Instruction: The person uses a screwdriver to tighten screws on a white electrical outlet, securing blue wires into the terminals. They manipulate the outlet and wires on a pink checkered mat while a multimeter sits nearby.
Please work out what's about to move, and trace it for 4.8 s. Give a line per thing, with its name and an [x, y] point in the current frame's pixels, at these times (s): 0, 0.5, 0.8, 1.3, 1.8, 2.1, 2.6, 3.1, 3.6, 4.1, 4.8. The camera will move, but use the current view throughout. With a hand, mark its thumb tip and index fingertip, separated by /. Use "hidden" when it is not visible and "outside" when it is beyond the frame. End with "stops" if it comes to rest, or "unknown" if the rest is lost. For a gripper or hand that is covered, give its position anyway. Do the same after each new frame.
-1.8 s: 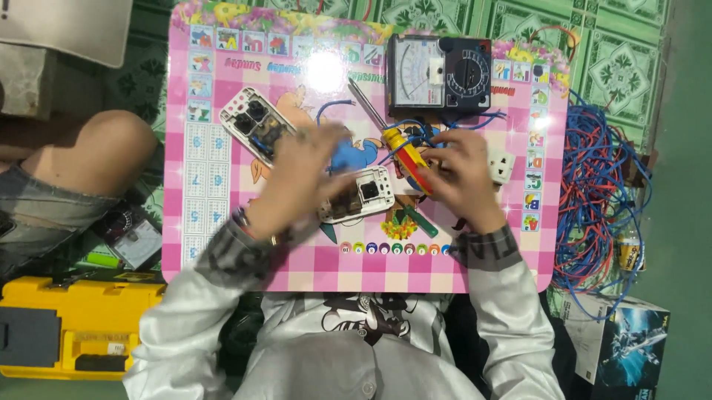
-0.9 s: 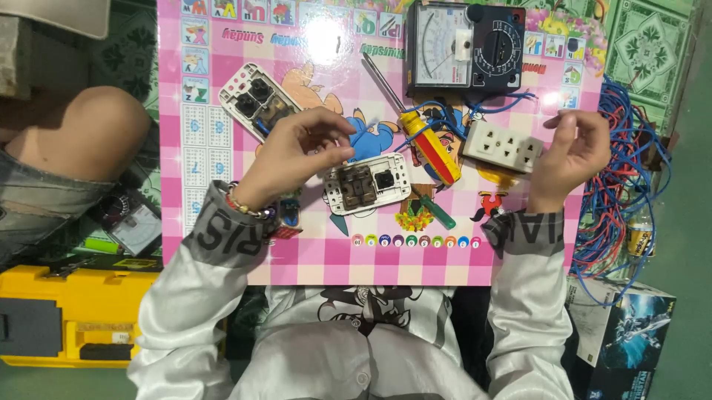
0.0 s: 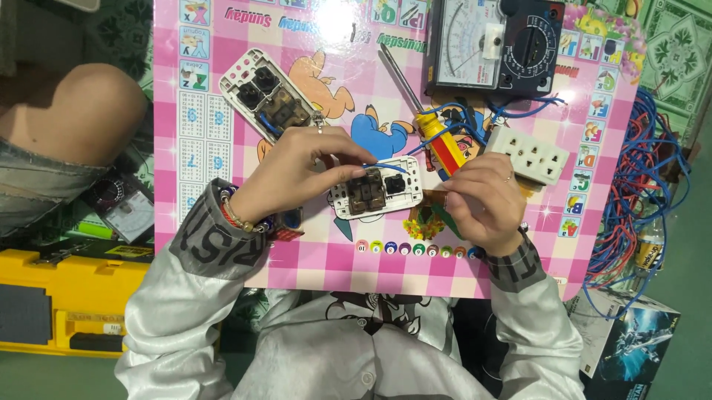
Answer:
short blue wire: [385, 167] [384, 165] [392, 172] [371, 169] [372, 168] [375, 174] [366, 174] [369, 171] [369, 170] [368, 172] [365, 179]
left hand: [366, 171]/[374, 160] [369, 174]/[381, 165] [372, 178]/[382, 172] [361, 205]/[360, 162] [357, 182]/[354, 170] [369, 192]/[369, 186] [358, 190]/[356, 185] [358, 186]/[356, 181] [359, 185]/[356, 180] [354, 182]/[354, 177] [350, 185]/[348, 183]
right hand: [449, 194]/[443, 186] [448, 195]/[442, 187] [429, 186]/[423, 173] [395, 166]/[392, 161] [395, 163]/[392, 155] [395, 169]/[391, 160] [382, 168]/[376, 161] [386, 166]/[380, 160] [385, 168]/[381, 162] [384, 170]/[382, 164] [380, 177]/[381, 174]

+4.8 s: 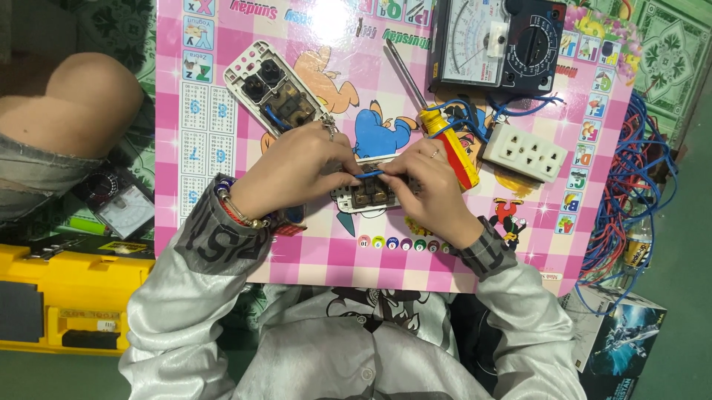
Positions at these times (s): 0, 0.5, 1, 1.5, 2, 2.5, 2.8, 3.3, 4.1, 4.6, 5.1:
white outlet with one black switch module: [374, 187] [374, 187] [375, 185] [375, 187] [377, 189] [378, 188] [378, 188] [382, 187] [379, 200] [377, 199] [383, 174]
short blue wire: [369, 174] [373, 176] [375, 170] [374, 173] [375, 175] [379, 174] [376, 176] [379, 177] [384, 182] [383, 183] [393, 150]
left hand: [353, 180]/[352, 178] [357, 181]/[355, 171] [361, 173]/[359, 169] [361, 176]/[359, 171] [361, 180]/[359, 176] [363, 176]/[362, 176] [361, 180]/[359, 179] [365, 180]/[360, 179] [399, 230]/[372, 154] [384, 244]/[370, 171] [384, 226]/[382, 132]
right hand: [383, 172]/[384, 170] [388, 168]/[385, 166] [386, 169]/[386, 166] [386, 170]/[387, 169] [389, 174]/[387, 170] [392, 175]/[389, 171] [389, 174]/[388, 171] [393, 210]/[393, 160] [390, 230]/[396, 175] [548, 167]/[536, 164] [483, 186]/[476, 168]

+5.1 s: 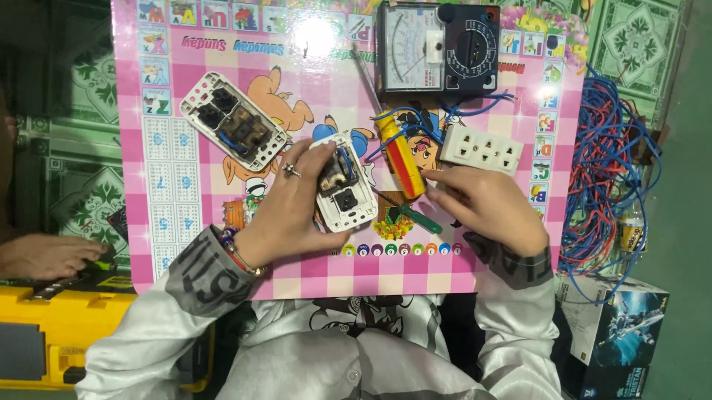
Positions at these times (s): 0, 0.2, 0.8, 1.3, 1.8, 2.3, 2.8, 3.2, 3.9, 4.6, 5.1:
white outlet with one black switch module: [342, 184] [347, 181] [342, 185] [338, 183] [338, 195] [343, 203] [340, 204] [341, 202] [340, 213] [351, 189] [335, 196]
short blue wire: [348, 161] [357, 163] [341, 165] [344, 170] [348, 178] [354, 187] [348, 182] [335, 180] [332, 175] [357, 166] [351, 166]
small dark screw: [305, 50] [305, 50] [305, 50] [305, 50] [305, 50] hidden hidden hidden [360, 182] [368, 180] [370, 186]
left hand: [351, 235]/[333, 145] [350, 231]/[347, 147] [339, 236]/[355, 176] [340, 233]/[357, 185] [340, 243]/[357, 192] [339, 248]/[360, 202] [342, 251]/[360, 201] [345, 255]/[346, 199] [329, 263]/[337, 174] [321, 227]/[344, 163] [332, 218]/[343, 158]
right hand: [441, 187]/[434, 170] [476, 168]/[494, 122] [471, 162]/[487, 120] [479, 138]/[478, 124] [331, 59]/[319, 53] [306, 56]/[312, 60] [320, 48]/[321, 53] [386, 193]/[385, 189] [366, 190]/[359, 192] [373, 182]/[371, 174] [376, 188]/[373, 180]

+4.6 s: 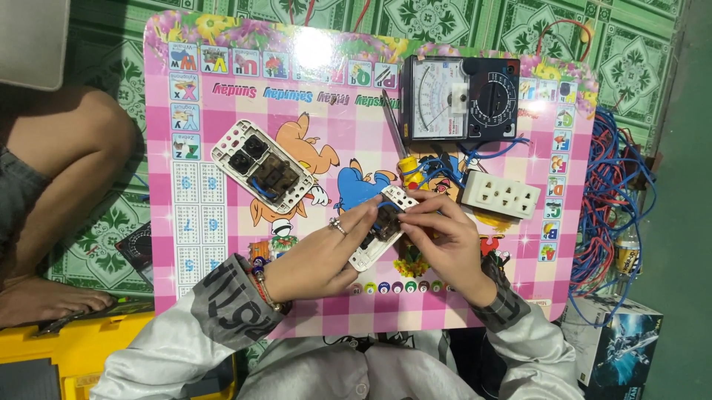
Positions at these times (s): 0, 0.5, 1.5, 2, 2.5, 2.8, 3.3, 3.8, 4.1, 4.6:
white outlet with one black switch module: [379, 229] [365, 236] [370, 244] [371, 245] [369, 247] [373, 255] [372, 255] [359, 231] [361, 231] [366, 242]
short blue wire: [385, 206] [380, 207] [386, 218] [389, 221] [391, 225] [390, 227] [391, 226] [361, 198] [364, 196] [377, 211]
small dark screw: [397, 221] [398, 227] [404, 247] hidden hidden hidden hidden hidden hidden hidden
left hand: [347, 263]/[374, 204] [359, 255]/[375, 202] [361, 264]/[382, 222] [372, 268]/[384, 231] [367, 269]/[383, 226] [366, 276]/[387, 224] [363, 275]/[387, 223] [353, 249]/[355, 192] [354, 249]/[356, 193] [358, 259]/[371, 205]
right hand: [402, 223]/[400, 215] [404, 229]/[401, 221] [406, 251]/[409, 249] [398, 251]/[402, 247] [401, 250]/[404, 230] [401, 261]/[401, 242] [408, 261]/[406, 238] [434, 238]/[443, 229] [427, 245]/[430, 225] [461, 274]/[463, 259]

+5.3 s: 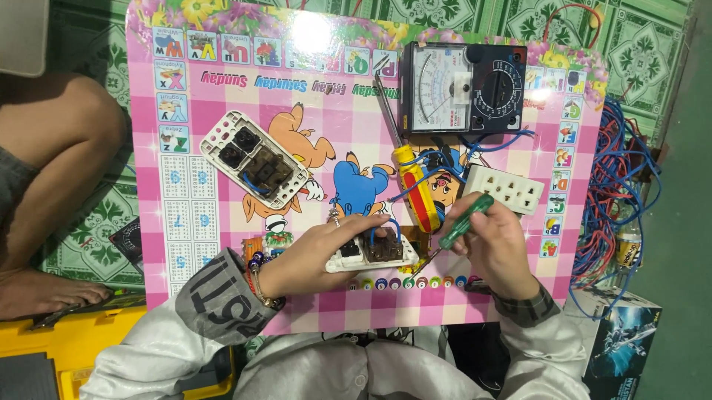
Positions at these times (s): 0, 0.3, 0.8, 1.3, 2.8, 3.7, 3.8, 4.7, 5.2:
green-handled screwdriver: [452, 237] [469, 262] [457, 274] [456, 279] [451, 279] [440, 277] [439, 277] [442, 265] [438, 272]
left hand: [361, 268]/[387, 218] [360, 269]/[389, 219] [361, 267]/[389, 218] [362, 268]/[387, 218] [365, 269]/[385, 216] [359, 264]/[384, 214] [361, 265]/[384, 215] [358, 255]/[380, 203] [357, 256]/[381, 205]
right hand: [477, 215]/[458, 211] [498, 265]/[481, 259] [471, 296]/[458, 284] [473, 303]/[462, 290] [463, 303]/[459, 285] [432, 282]/[454, 283] [428, 281]/[446, 276] [449, 278]/[437, 263] [432, 277]/[434, 267]

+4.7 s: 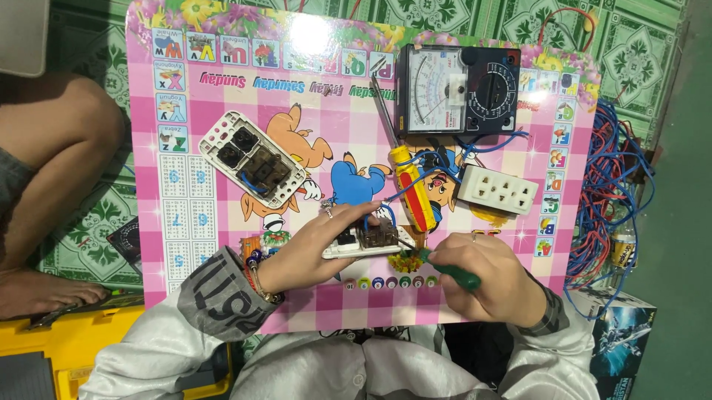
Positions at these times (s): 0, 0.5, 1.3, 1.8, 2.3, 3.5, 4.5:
green-handled screwdriver: [438, 262] [435, 269] [436, 269] [438, 264] [488, 224] [428, 224] [453, 266]
right hand: [445, 275]/[434, 261] [429, 275]/[431, 265] [424, 276]/[433, 266] [425, 277]/[426, 262] [500, 227]/[477, 232] [399, 219]/[398, 217] [446, 272]/[447, 266]

